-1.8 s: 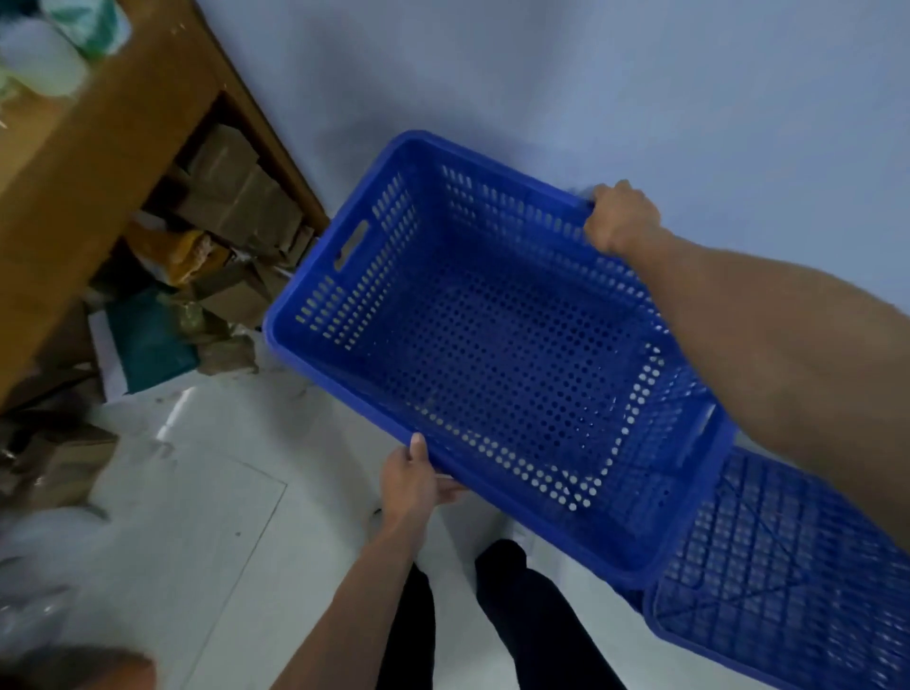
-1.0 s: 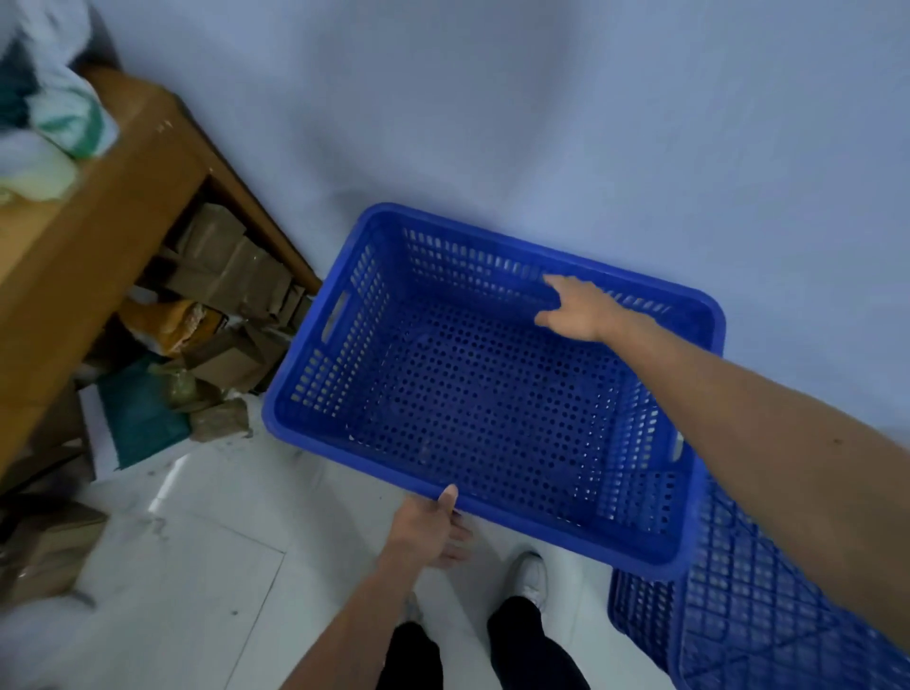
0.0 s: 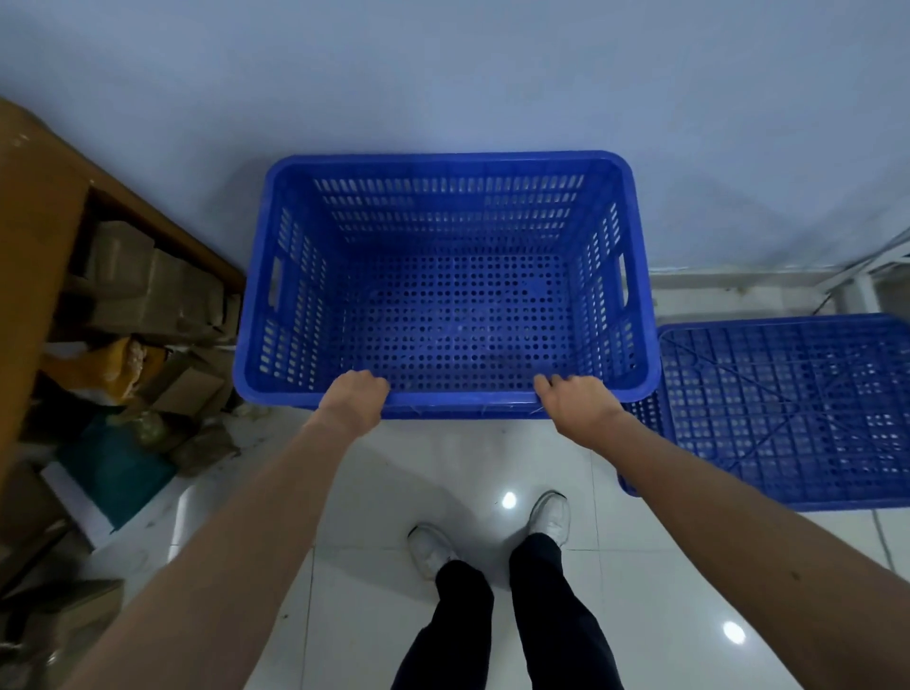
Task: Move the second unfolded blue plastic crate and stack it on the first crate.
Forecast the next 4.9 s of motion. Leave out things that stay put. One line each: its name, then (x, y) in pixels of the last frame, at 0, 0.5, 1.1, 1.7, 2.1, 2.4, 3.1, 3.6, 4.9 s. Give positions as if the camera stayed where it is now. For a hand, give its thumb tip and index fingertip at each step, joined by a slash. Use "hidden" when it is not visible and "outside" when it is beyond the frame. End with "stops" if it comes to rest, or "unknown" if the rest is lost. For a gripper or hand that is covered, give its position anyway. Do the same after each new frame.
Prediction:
blue perforated plastic crate: (448, 289) (449, 277) (457, 277) (453, 277) (454, 279) (453, 277) (460, 280) (460, 284) (478, 284)
left hand: (369, 400)/(372, 399) (369, 384)/(374, 384) (376, 384)/(382, 380) (369, 383)/(376, 382) (372, 390)/(379, 382) (365, 404)/(381, 365) (390, 411)/(394, 359) (365, 384)/(379, 368) (392, 400)/(394, 365)
right hand: (565, 404)/(546, 377) (566, 386)/(539, 364) (578, 381)/(548, 359) (573, 386)/(548, 367) (572, 393)/(552, 373) (570, 398)/(552, 373) (535, 410)/(535, 364) (611, 379)/(589, 350) (621, 396)/(609, 355)

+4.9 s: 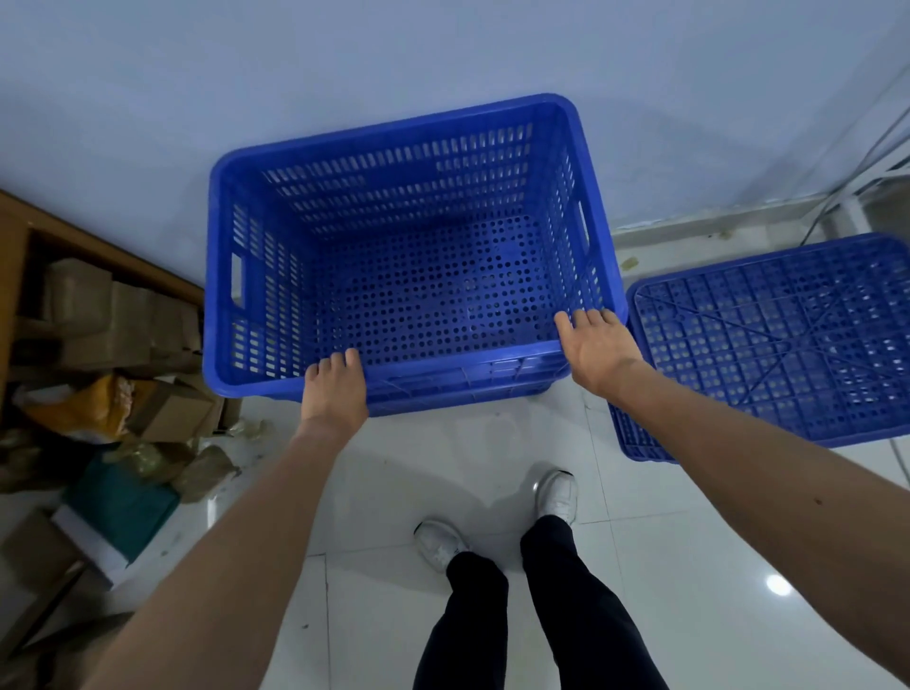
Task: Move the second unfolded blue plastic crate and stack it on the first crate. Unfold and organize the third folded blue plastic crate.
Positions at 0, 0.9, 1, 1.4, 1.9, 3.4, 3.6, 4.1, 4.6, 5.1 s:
blue perforated plastic crate: (414, 263) (652, 317) stops
blue perforated plastic crate: (775, 346) (775, 346) (775, 346) (775, 346) (775, 346) (787, 347) (788, 361) (834, 482) (868, 588) (877, 575)
left hand: (351, 396)/(349, 360) (452, 470)/(451, 394) (467, 474)/(462, 400) (591, 479)/(583, 435) (834, 462)/(824, 421) (699, 279)/(697, 276) (697, 290)/(694, 290) (744, 381)/(738, 376) (755, 480)/(745, 470) (779, 501)/(774, 465)
right hand: (586, 359)/(568, 317) (615, 463)/(629, 427) (635, 484)/(656, 456) (787, 601)/(796, 568) outside (798, 449)/(799, 455) (808, 461)/(809, 470) (864, 596)/(867, 607) outside outside

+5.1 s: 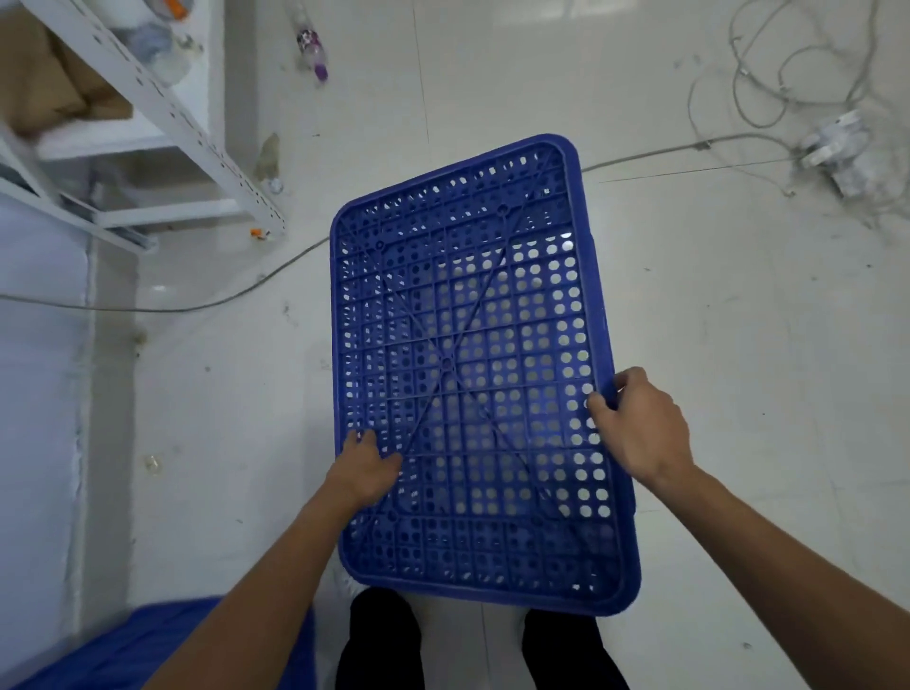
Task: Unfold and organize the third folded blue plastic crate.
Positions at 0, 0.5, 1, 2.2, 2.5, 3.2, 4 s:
blue perforated plastic crate: (476, 377) (398, 386) (322, 383) (448, 377) (522, 355) (478, 350) (389, 394)
left hand: (399, 450)/(367, 427) (409, 450)/(409, 434) (298, 451)/(261, 445) (351, 437)/(329, 439) (421, 421)/(405, 412) (374, 443)/(370, 425) (304, 421)/(289, 413)
right hand: (593, 390)/(614, 388) (440, 400)/(460, 412) (304, 410)/(323, 399) (576, 404)/(554, 448) (666, 396)/(630, 446) (486, 408)/(496, 414) (300, 479)/(314, 467)

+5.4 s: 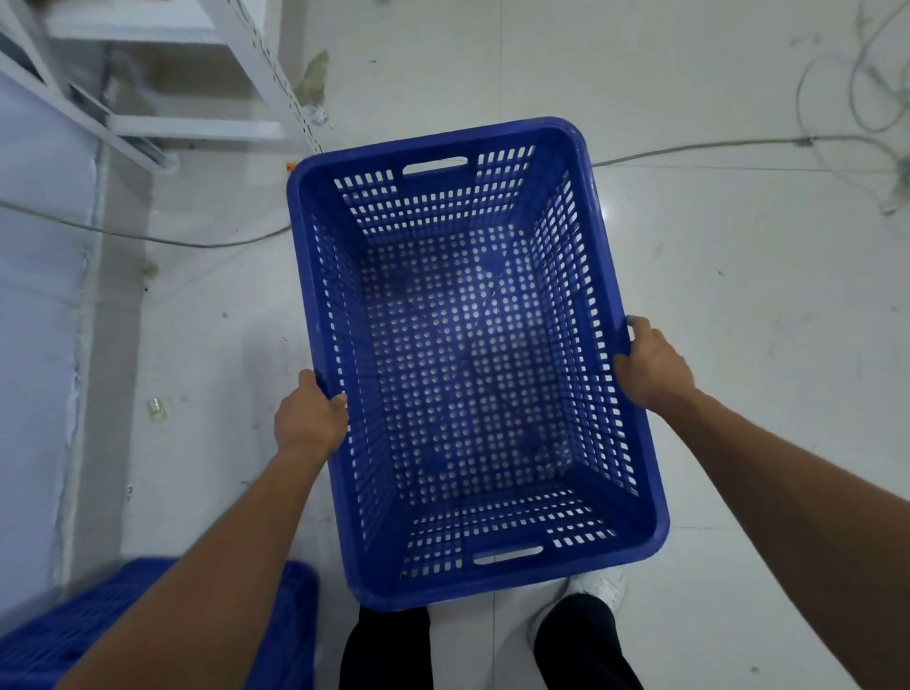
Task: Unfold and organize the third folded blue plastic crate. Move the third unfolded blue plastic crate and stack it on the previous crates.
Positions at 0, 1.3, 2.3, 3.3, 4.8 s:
blue perforated plastic crate: (473, 363) (737, 606) hidden hidden hidden
left hand: (344, 391)/(323, 382) (27, 637)/outside unknown
right hand: (622, 354)/(628, 321) outside unknown

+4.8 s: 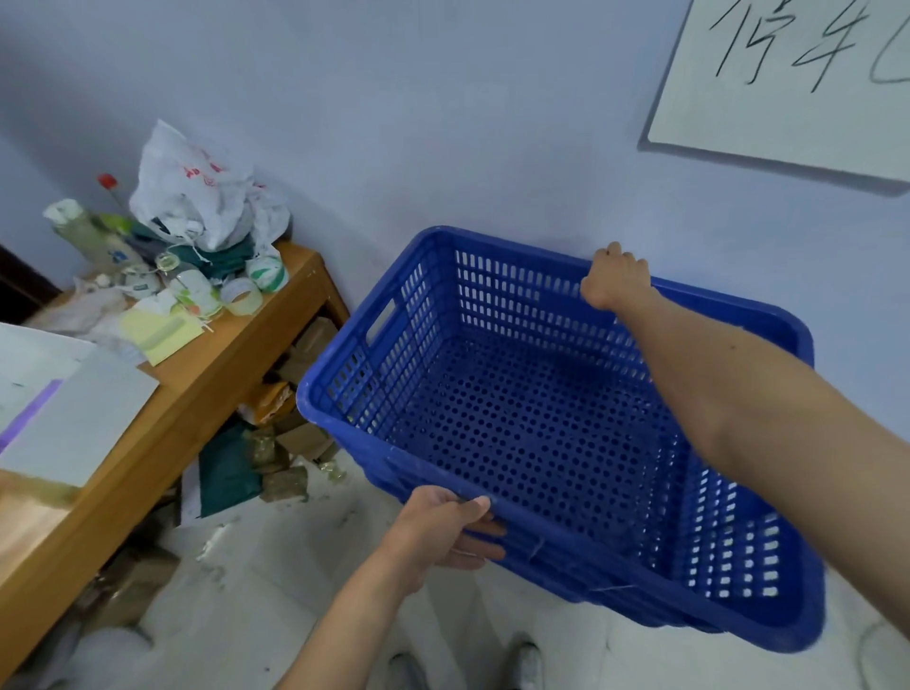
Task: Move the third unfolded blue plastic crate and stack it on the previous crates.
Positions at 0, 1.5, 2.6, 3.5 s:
blue perforated plastic crate: (557, 434) (521, 413) stops
left hand: (489, 497)/(493, 519) (403, 440)/(387, 428) (404, 439)/(393, 425) (403, 440)/(398, 422)
right hand: (590, 279)/(604, 267) (617, 540)/(612, 512) (614, 538)/(610, 512) (603, 534)/(618, 510)

